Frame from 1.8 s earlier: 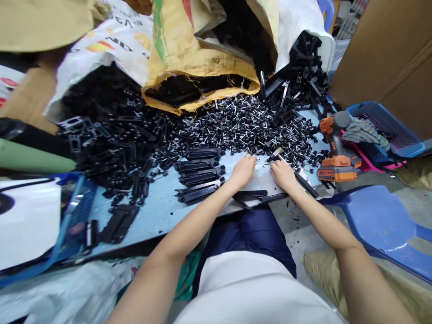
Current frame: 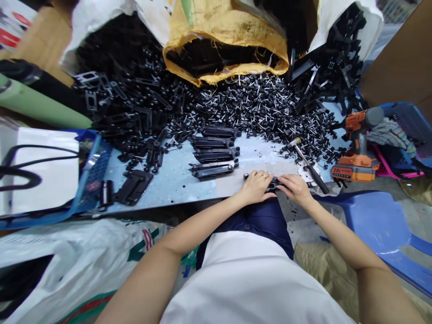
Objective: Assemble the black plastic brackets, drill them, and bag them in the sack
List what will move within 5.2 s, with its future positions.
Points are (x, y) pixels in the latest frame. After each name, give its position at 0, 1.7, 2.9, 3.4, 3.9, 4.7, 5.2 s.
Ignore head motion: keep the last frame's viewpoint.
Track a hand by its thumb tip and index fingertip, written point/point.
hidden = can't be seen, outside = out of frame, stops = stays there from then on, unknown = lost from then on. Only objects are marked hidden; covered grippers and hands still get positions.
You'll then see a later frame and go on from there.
orange and grey cordless drill: (359, 144) (360, 149) (208, 86) (190, 94) (193, 113) (186, 137) (216, 116)
black plastic folding bracket: (269, 182) (217, 183) stops
left hand: (273, 191)/(272, 175) (232, 136)/(220, 127) (240, 145)/(225, 128) (240, 147)/(223, 128) (242, 162)/(226, 143) (239, 164)/(226, 146) (236, 163)/(227, 146)
right hand: (277, 185)/(275, 180) (344, 123)/(352, 132) (196, 106)/(202, 103) (184, 112)/(188, 111) (189, 136)/(192, 134) (183, 160)/(186, 160) unknown

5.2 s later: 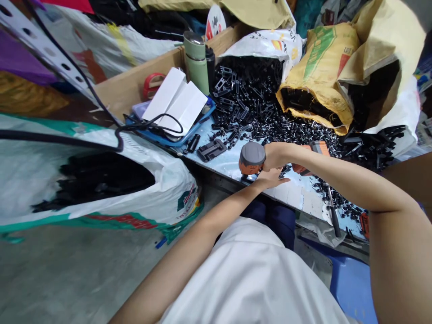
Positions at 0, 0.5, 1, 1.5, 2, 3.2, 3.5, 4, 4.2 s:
orange and grey cordless drill: (310, 150) (329, 149) (327, 148) (321, 153) (317, 162) (312, 189) (362, 216) (373, 218) (374, 217)
left hand: (288, 180)/(285, 165) (283, 166)/(280, 155) (279, 158)/(280, 150) (278, 157)/(280, 149) (276, 160)/(279, 153) (265, 189)/(269, 173) (266, 189)/(269, 173) (266, 188)/(265, 174) (252, 180)/(245, 175)

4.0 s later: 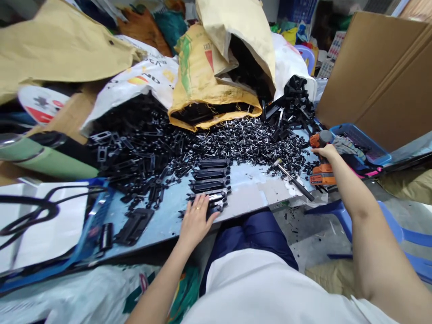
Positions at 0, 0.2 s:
left hand: (213, 211)/(207, 198) (190, 218)/(185, 216)
right hand: (310, 151)/(317, 150) (315, 146)/(329, 139)

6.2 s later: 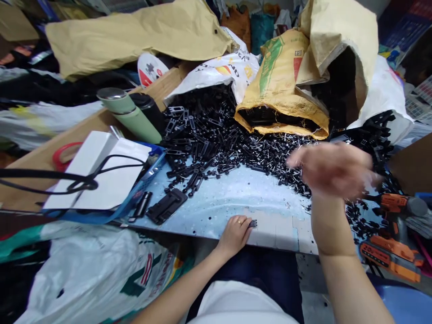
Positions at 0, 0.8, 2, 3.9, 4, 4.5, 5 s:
black plastic folding bracket: (250, 223) (251, 221) (271, 218) (262, 224) (261, 224) (258, 228) (263, 236)
handful of long black plastic pieces: hidden hidden hidden (355, 150) (346, 154) (343, 183) (342, 189)
left hand: (250, 226)/(252, 220) (249, 225)/(253, 217) (266, 226)/(272, 211) (258, 221)/(268, 216) (259, 223)/(268, 219) (271, 235)/(271, 217) (284, 242)/(284, 220)
right hand: (277, 136)/(274, 144) (251, 170)/(249, 163) (269, 227)/(267, 206) (347, 162)/(357, 157) (345, 170)/(353, 164) (353, 188)/(365, 192) (288, 257)/(287, 249)

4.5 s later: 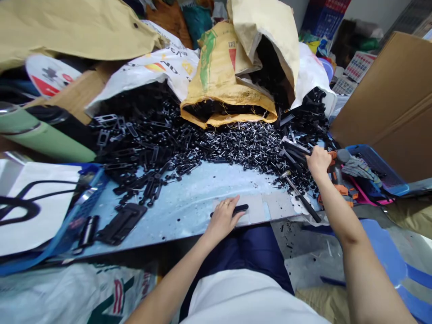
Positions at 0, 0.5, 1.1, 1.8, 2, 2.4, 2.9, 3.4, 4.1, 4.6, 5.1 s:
black plastic folding bracket: (232, 211) (233, 214) (230, 212) (238, 206) (238, 206) (238, 206) (239, 206) (245, 206) (256, 257) (221, 181) (216, 176)
narrow black plastic arm: hidden (258, 217) (253, 215) (259, 209) (262, 208) (262, 208) (262, 208) (255, 209) hidden hidden hidden
left hand: (242, 211)/(240, 197) (249, 210)/(249, 194) (250, 222)/(242, 205) (245, 169)/(247, 167) (241, 169)/(246, 170) (210, 204)/(216, 202) (221, 206)/(224, 206) (242, 215)/(243, 203) (228, 247)/(249, 245) (234, 180)/(227, 174) (218, 160)/(218, 163)
right hand: (302, 152)/(311, 153) (259, 223)/(259, 218) (253, 218)/(258, 212) (262, 201)/(265, 199) (263, 175)/(260, 172) (257, 177)/(254, 173) (256, 197)/(254, 196) (252, 207)/(249, 204) (265, 234)/(252, 246) (233, 141)/(231, 141) (217, 112)/(215, 104)

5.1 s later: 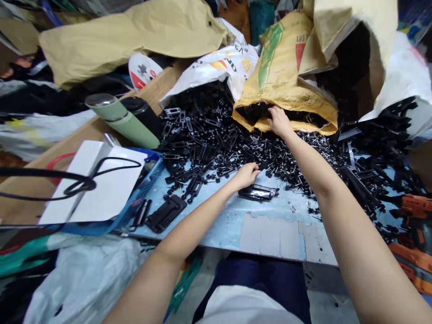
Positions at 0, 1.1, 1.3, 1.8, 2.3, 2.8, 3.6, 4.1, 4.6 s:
black plastic link with round end: hidden (248, 204) (251, 215) (261, 233) (261, 233) (260, 234) (264, 232) stops
left hand: (258, 173)/(258, 176) (246, 201)/(247, 210) (251, 204)/(250, 215) (260, 218)/(265, 237) (258, 227)/(264, 240) (257, 232)/(265, 242) (262, 240)/(259, 247) (269, 238)/(267, 241) (273, 235)/(265, 224)
right hand: (268, 119)/(267, 111) (245, 204)/(253, 208) (257, 219)/(261, 221) (267, 231)/(271, 233) (267, 231)/(271, 235) (265, 232)/(270, 237) (264, 235)/(271, 239) (273, 227)/(273, 219) (283, 220)/(279, 215)

